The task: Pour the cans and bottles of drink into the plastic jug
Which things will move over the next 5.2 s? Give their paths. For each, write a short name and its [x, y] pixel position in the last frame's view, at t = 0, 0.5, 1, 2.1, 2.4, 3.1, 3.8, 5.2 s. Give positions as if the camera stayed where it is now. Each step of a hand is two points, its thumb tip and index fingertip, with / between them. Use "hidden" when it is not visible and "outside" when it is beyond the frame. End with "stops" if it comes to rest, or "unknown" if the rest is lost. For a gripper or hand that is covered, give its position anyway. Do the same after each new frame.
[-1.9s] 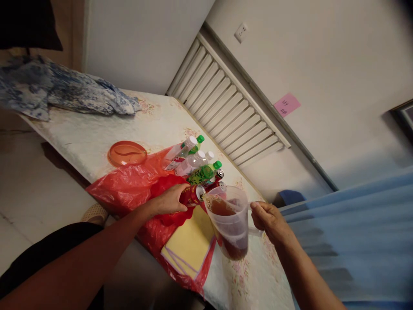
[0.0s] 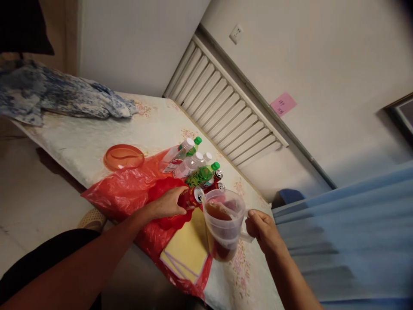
clear plastic jug: [224, 224] [220, 202] [188, 184] [192, 189] stops
red drink can: [191, 199] [177, 173] [163, 166] [176, 226] [212, 249] [235, 264] [248, 234] [238, 215]
left hand: [184, 211]/[193, 193] [179, 184]/[175, 164] [168, 177]/[159, 159] [179, 242]/[168, 215] [206, 261]/[202, 238] [219, 267]/[219, 249] [205, 232]/[202, 230] [205, 231]/[203, 227]
right hand: [249, 209]/[256, 227] [263, 194]/[256, 214] [220, 189]/[214, 203] [214, 237]/[213, 224] [211, 274]/[221, 244] [233, 268]/[237, 254] [247, 236]/[250, 228] [235, 222]/[239, 218]

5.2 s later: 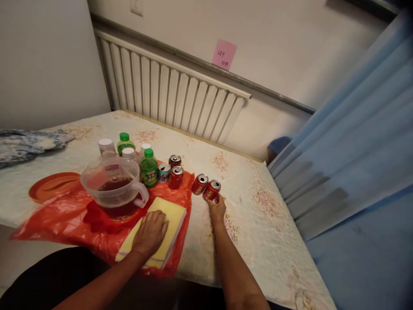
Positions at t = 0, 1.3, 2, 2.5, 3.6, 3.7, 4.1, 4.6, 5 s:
right hand: [208, 198]/[215, 192] [209, 198]/[215, 191] [209, 198]/[215, 191] [209, 198]/[214, 191] [209, 200]/[214, 193] [209, 200]/[214, 194] [210, 205]/[214, 199] stops

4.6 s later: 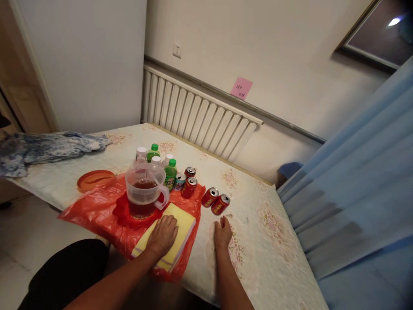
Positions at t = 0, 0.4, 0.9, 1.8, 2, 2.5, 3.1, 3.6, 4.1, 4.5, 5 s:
red drink can: [189, 188] [189, 188] [189, 188] [189, 188] [189, 188] [189, 188] [189, 188] [191, 190] [198, 225] [197, 246] [184, 258]
left hand: [176, 226]/[176, 227] [177, 226]/[176, 227] [176, 226]/[176, 227] [176, 226]/[176, 227] [176, 226]/[176, 227] [177, 226]/[176, 228] [176, 227]/[177, 227] [175, 228]/[176, 228] [176, 228]/[177, 228] [175, 250]/[180, 230] [175, 285]/[186, 246]
right hand: [218, 222]/[222, 217] [218, 222]/[222, 217] [218, 222]/[221, 217] [218, 222]/[221, 217] [218, 222]/[222, 217] [217, 222]/[221, 217] [190, 196]/[200, 187] [187, 188]/[199, 180] [198, 227]/[211, 212] [198, 252]/[210, 227] [185, 273]/[195, 238]

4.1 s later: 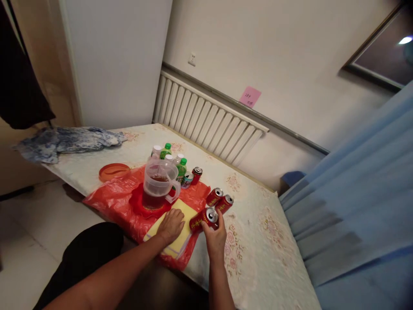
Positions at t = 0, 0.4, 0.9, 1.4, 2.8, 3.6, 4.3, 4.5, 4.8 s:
clear plastic jug: [159, 183] [159, 183] [159, 183] [159, 183] [159, 183] [159, 183] [159, 180] [164, 177] [169, 182]
red drink can: [204, 220] [203, 238] [192, 247] [188, 248] [139, 209] [134, 171] [135, 169] [138, 171] [149, 177]
left hand: [183, 221]/[184, 221] [183, 240]/[187, 223] [184, 267]/[194, 236] [184, 269]/[190, 236] [143, 219]/[137, 202] [141, 176]/[133, 168] [141, 175]/[135, 167] [142, 178]/[136, 167] [150, 186]/[148, 171]
right hand: [205, 220]/[217, 209] [205, 242]/[215, 222] [193, 257]/[202, 228] [192, 259]/[198, 231] [187, 238]/[192, 225] [182, 195]/[185, 192] [179, 178]/[180, 190] [185, 174]/[188, 186] [193, 173]/[196, 187]

